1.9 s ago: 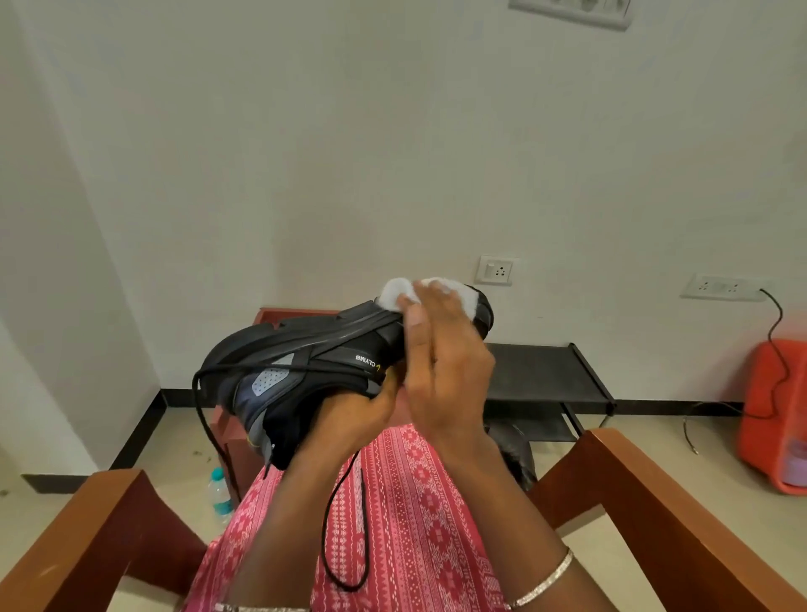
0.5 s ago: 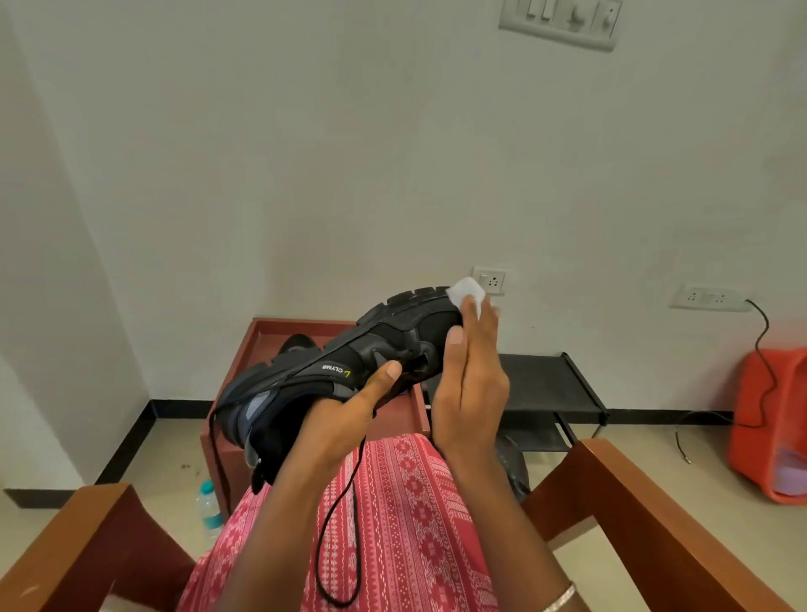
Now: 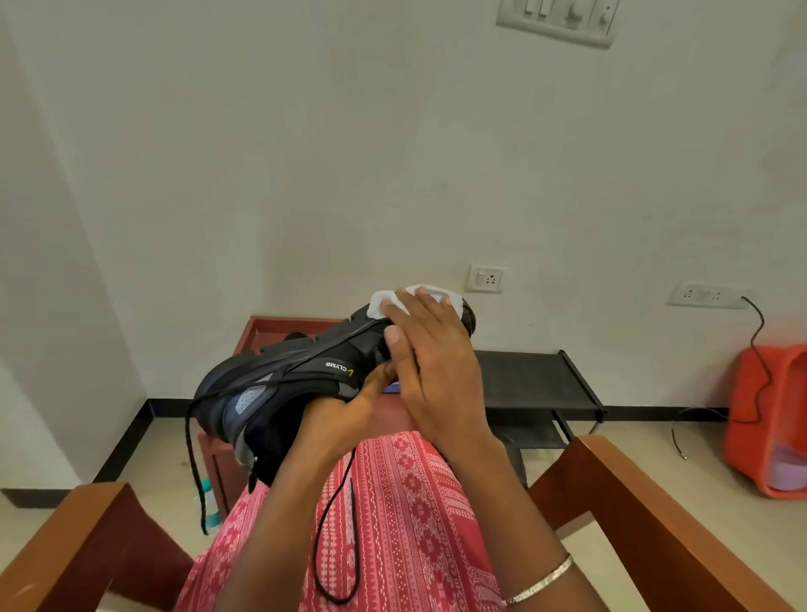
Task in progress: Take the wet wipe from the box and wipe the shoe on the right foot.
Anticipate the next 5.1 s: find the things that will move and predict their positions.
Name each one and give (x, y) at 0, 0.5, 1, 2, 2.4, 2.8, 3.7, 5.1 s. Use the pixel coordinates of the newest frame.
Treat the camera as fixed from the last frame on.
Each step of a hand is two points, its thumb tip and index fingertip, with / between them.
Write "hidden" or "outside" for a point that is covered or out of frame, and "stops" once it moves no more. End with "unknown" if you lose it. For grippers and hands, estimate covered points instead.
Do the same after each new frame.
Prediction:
black and grey sneaker: (328, 363) (331, 362) (328, 364) (345, 364) (354, 358) (351, 364) (343, 369) (343, 367)
white wet wipe: (414, 300) (463, 300) (419, 311) (459, 321) (469, 338) (442, 317) (429, 326) (413, 330)
left hand: (390, 362)/(382, 354) (391, 365)/(375, 361) (390, 369)/(377, 362) (389, 372)/(380, 356) (386, 369)/(383, 361) (408, 368)/(393, 354) (339, 335)/(417, 350) (363, 338)/(400, 382)
right hand: (397, 326)/(390, 299) (459, 324)/(466, 294) (426, 328)/(425, 296) (467, 322)/(468, 303) (479, 332)/(486, 309) (445, 340)/(434, 307) (425, 338)/(429, 308) (424, 342)/(420, 317)

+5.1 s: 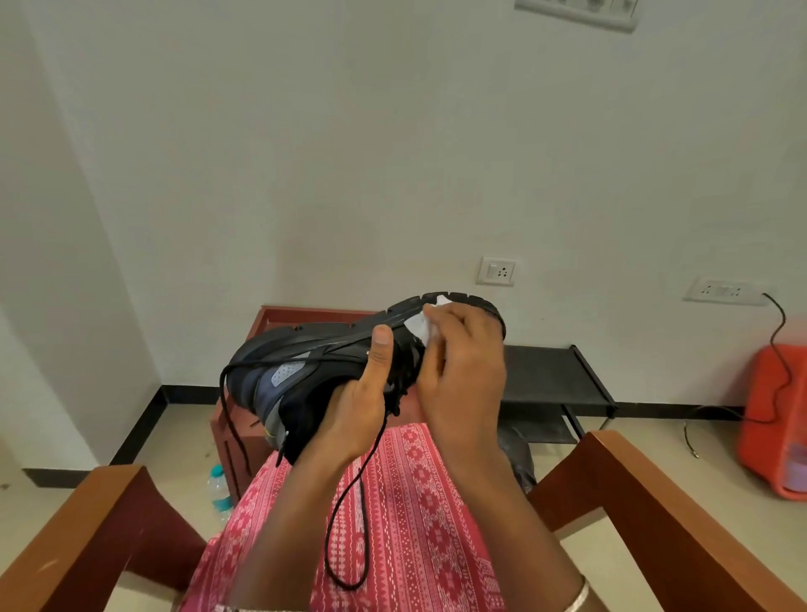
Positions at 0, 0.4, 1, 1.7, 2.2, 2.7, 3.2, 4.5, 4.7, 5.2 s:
black and grey sneaker: (356, 356) (359, 359) (352, 356) (350, 362) (346, 364) (347, 368) (351, 369) stops
white wet wipe: (426, 321) (388, 325) (427, 329) (428, 328) (417, 326) (425, 329) (431, 328) (426, 346) (368, 352) (425, 351)
left hand: (376, 327)/(412, 372) (375, 329)/(422, 338) (359, 325)/(431, 350) (385, 343)/(426, 335) (388, 339)/(417, 333) (393, 352)/(410, 372) (406, 354)/(423, 350) (432, 357)/(430, 352) (438, 383)/(432, 357) (440, 398)/(444, 381)
right hand: (437, 333)/(433, 308) (418, 364)/(396, 329) (434, 349)/(428, 318) (434, 352)/(424, 329) (432, 337)/(416, 323) (443, 323)/(420, 313) (440, 327)/(421, 312) (439, 342)/(426, 338) (383, 347)/(369, 342) (442, 345)/(420, 342)

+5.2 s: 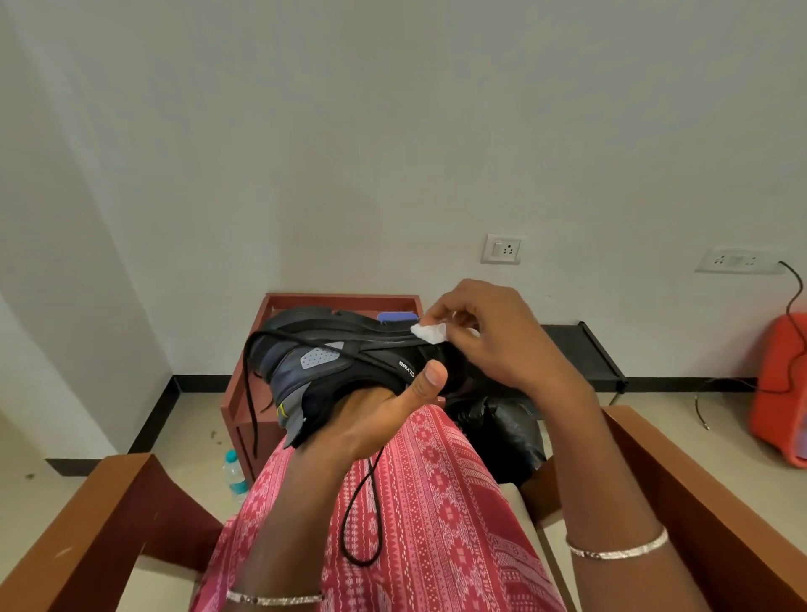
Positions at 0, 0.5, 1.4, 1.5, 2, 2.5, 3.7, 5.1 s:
white wet wipe: (430, 332) (431, 329) (374, 357) (395, 344) (414, 338) (405, 331) (364, 341) (389, 339)
left hand: (446, 379)/(451, 362) (426, 368)/(422, 388) (427, 360)/(435, 344) (413, 348)/(437, 372) (383, 326)/(438, 328) (358, 317)/(429, 317) (371, 322)/(425, 324) (354, 313)/(418, 321)
right hand: (448, 325)/(425, 323) (453, 324)/(429, 319) (410, 361)/(373, 335) (429, 351)/(403, 327) (426, 361)/(402, 323) (417, 365)/(399, 322) (391, 359)/(354, 315) (408, 393)/(373, 336)

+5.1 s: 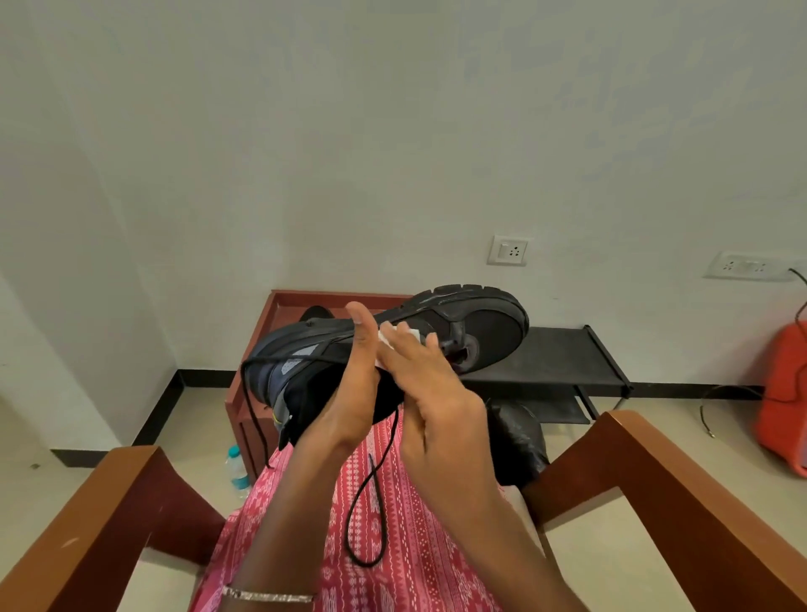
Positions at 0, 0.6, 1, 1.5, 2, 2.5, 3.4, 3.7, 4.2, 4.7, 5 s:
black and grey sneaker: (381, 347) (380, 348) (386, 345) (390, 309) (393, 324) (380, 322) (362, 308) (352, 314) (358, 312) (362, 308) (355, 309)
white wet wipe: (397, 338) (404, 333) (489, 316) (428, 331) (441, 274) (412, 352) (384, 343) (385, 359) (392, 335) (393, 332) (387, 366)
left hand: (364, 311)/(425, 321) (348, 300)/(436, 325) (343, 298)/(422, 313) (343, 290)/(401, 293) (399, 393)/(423, 331) (379, 314)/(386, 325) (380, 327)/(386, 323) (341, 301)/(367, 303) (343, 298)/(385, 304) (350, 296)/(395, 304) (338, 295)/(373, 306)
right hand: (415, 393)/(382, 335) (421, 366)/(400, 322) (484, 346)/(490, 308) (427, 386)/(415, 331) (436, 313)/(425, 276) (431, 364)/(420, 333) (402, 395)/(373, 335) (391, 417)/(376, 357) (408, 330)/(397, 306) (409, 328)/(406, 311) (398, 362)/(394, 347)

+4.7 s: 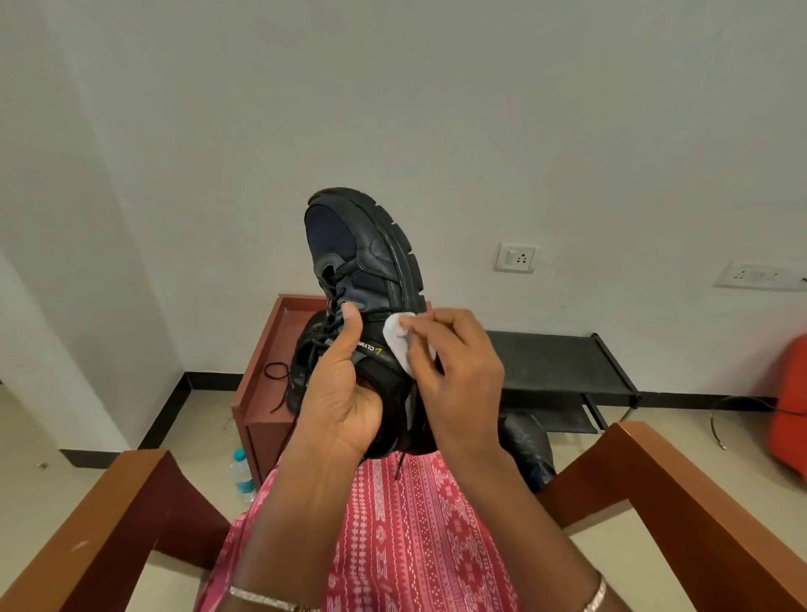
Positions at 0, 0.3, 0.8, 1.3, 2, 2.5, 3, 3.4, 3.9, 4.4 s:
black and grey sneaker: (371, 315) (364, 316) (375, 318) (379, 323) (368, 322) (372, 325) (371, 328) (352, 327) (344, 321) (347, 313)
white wet wipe: (401, 339) (395, 374) (403, 357) (405, 322) (404, 340) (398, 331) (399, 323) (383, 379) (363, 367) (352, 342)
left hand: (359, 303)/(404, 311) (347, 302)/(382, 314) (361, 304)/(401, 313) (368, 306)/(412, 314) (346, 303)/(391, 310) (351, 305)/(401, 314) (351, 307)/(405, 317) (328, 302)/(369, 306) (311, 299)/(362, 306) (343, 307)/(363, 309)
right hand: (418, 335)/(414, 319) (406, 370)/(402, 355) (413, 348)/(415, 338) (414, 310)/(410, 306) (423, 367)/(415, 359) (425, 354)/(408, 331) (416, 344)/(403, 319) (420, 439)/(388, 376) (394, 425)/(360, 367) (375, 390)/(345, 340)

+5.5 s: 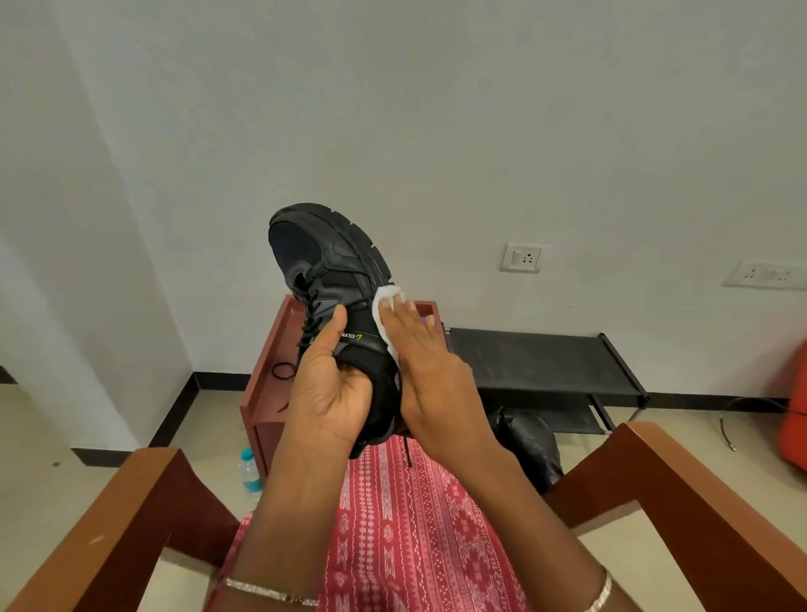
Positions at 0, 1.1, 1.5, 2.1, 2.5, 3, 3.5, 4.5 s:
black and grey sneaker: (349, 313) (342, 321) (332, 321) (327, 321) (329, 312) (321, 320) (345, 306) (360, 302)
white wet wipe: (388, 313) (361, 349) (373, 396) (401, 381) (394, 338) (392, 356) (383, 367) (397, 310)
left hand: (350, 309)/(375, 299) (328, 305)/(369, 307) (308, 310)/(337, 298) (303, 311)/(329, 300) (311, 307)/(340, 298) (298, 306)/(330, 293) (297, 298)/(347, 285) (382, 298)/(416, 305)
right hand: (404, 358)/(388, 301) (384, 386)/(364, 330) (387, 447)/(376, 383) (418, 428)/(405, 368) (413, 377)/(402, 326) (393, 390)/(388, 344) (385, 386)/(389, 353) (394, 334)/(389, 314)

